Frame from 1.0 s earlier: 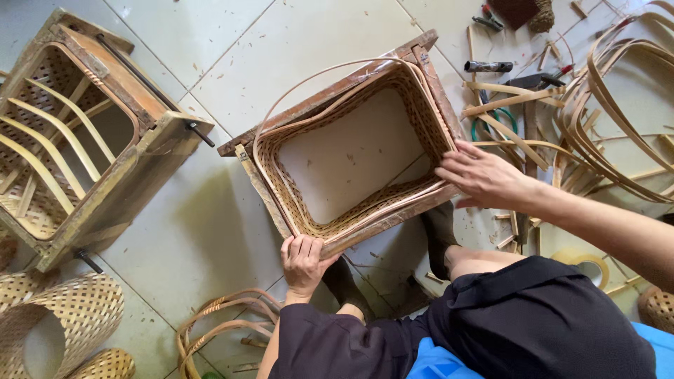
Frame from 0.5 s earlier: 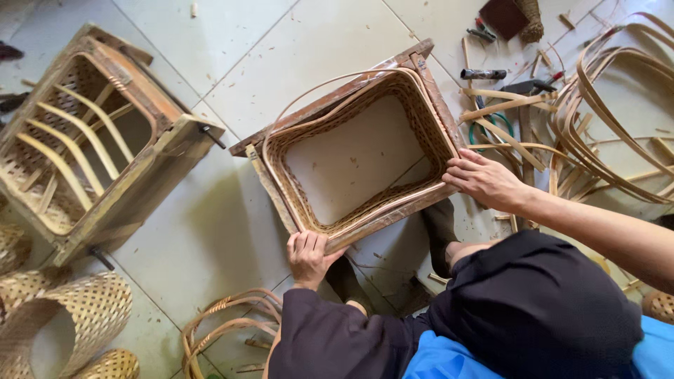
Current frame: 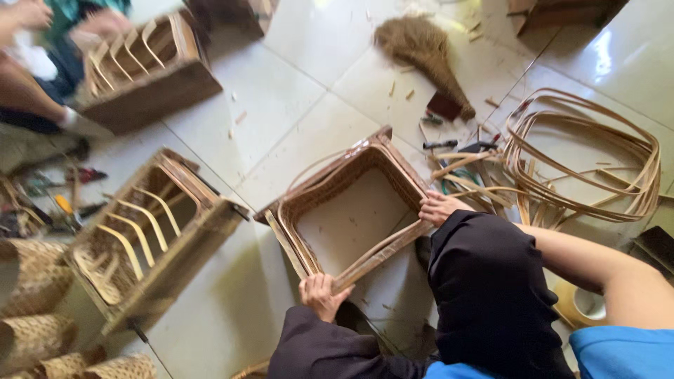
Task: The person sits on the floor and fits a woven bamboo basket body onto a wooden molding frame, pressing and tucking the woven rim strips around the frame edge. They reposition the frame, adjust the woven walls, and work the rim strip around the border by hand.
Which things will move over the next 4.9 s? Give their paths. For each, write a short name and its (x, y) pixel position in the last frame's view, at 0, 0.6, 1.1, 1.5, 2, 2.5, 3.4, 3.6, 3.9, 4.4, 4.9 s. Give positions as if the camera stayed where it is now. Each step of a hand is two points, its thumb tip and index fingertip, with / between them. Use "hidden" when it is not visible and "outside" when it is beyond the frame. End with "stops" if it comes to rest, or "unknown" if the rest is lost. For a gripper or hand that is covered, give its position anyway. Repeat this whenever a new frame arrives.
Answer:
wooden molding frame with woven basket body: (345, 214) (350, 212) (348, 208) (350, 216) (350, 220) (356, 222) (359, 221) (355, 220) stops
thin bamboo rim strip loop: (324, 159) (329, 156) (331, 155) (332, 160) (332, 182) (336, 192) (333, 189) (337, 186) (337, 185) (340, 187) (345, 192)
left hand: (352, 285)/(330, 284) (353, 284)/(335, 278) (354, 281)/(335, 277) (355, 291)/(337, 285) (356, 301)/(336, 292) (288, 234)/(278, 235) (320, 209)/(319, 190) (334, 202)/(333, 180) (338, 195)/(337, 177) (340, 193)/(343, 183) (349, 197)/(347, 194)
right hand: (430, 224)/(418, 215) (426, 225)/(418, 218) (428, 225)/(439, 214) (410, 200)/(404, 190) (317, 181)/(311, 177) (336, 191)/(325, 187) (342, 199)/(336, 194) (347, 201)/(342, 196) (368, 178)/(368, 171) (426, 189)/(426, 172) (421, 190)/(418, 180)

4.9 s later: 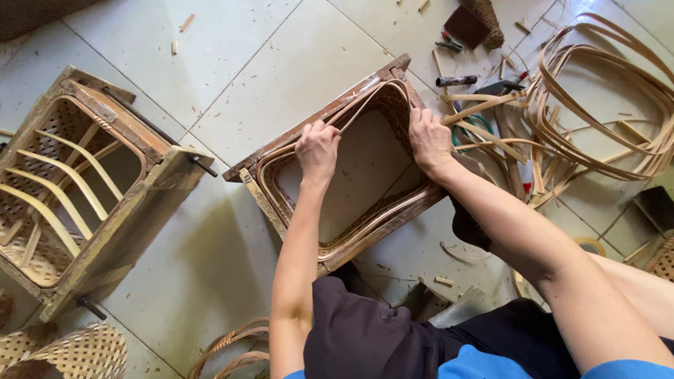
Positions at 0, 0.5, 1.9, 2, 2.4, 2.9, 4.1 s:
wooden molding frame with woven basket body: (339, 166) (344, 166) (338, 166) (337, 166) (336, 167) (338, 165) (350, 180)
thin bamboo rim strip loop: (332, 130) (329, 123) (338, 144) (340, 143) (341, 149) (330, 134) (328, 147)
left hand: (337, 137)/(335, 133) (337, 131)/(334, 129) (340, 149)/(337, 147) (340, 148)/(336, 146) (341, 153)/(338, 152) (333, 138)/(328, 136) (342, 144)/(308, 123)
right hand: (420, 131)/(419, 118) (418, 111)/(426, 111) (409, 102)/(416, 96) (412, 104)/(415, 98) (409, 108)/(413, 106) (413, 115)/(419, 104) (363, 252)/(365, 240)

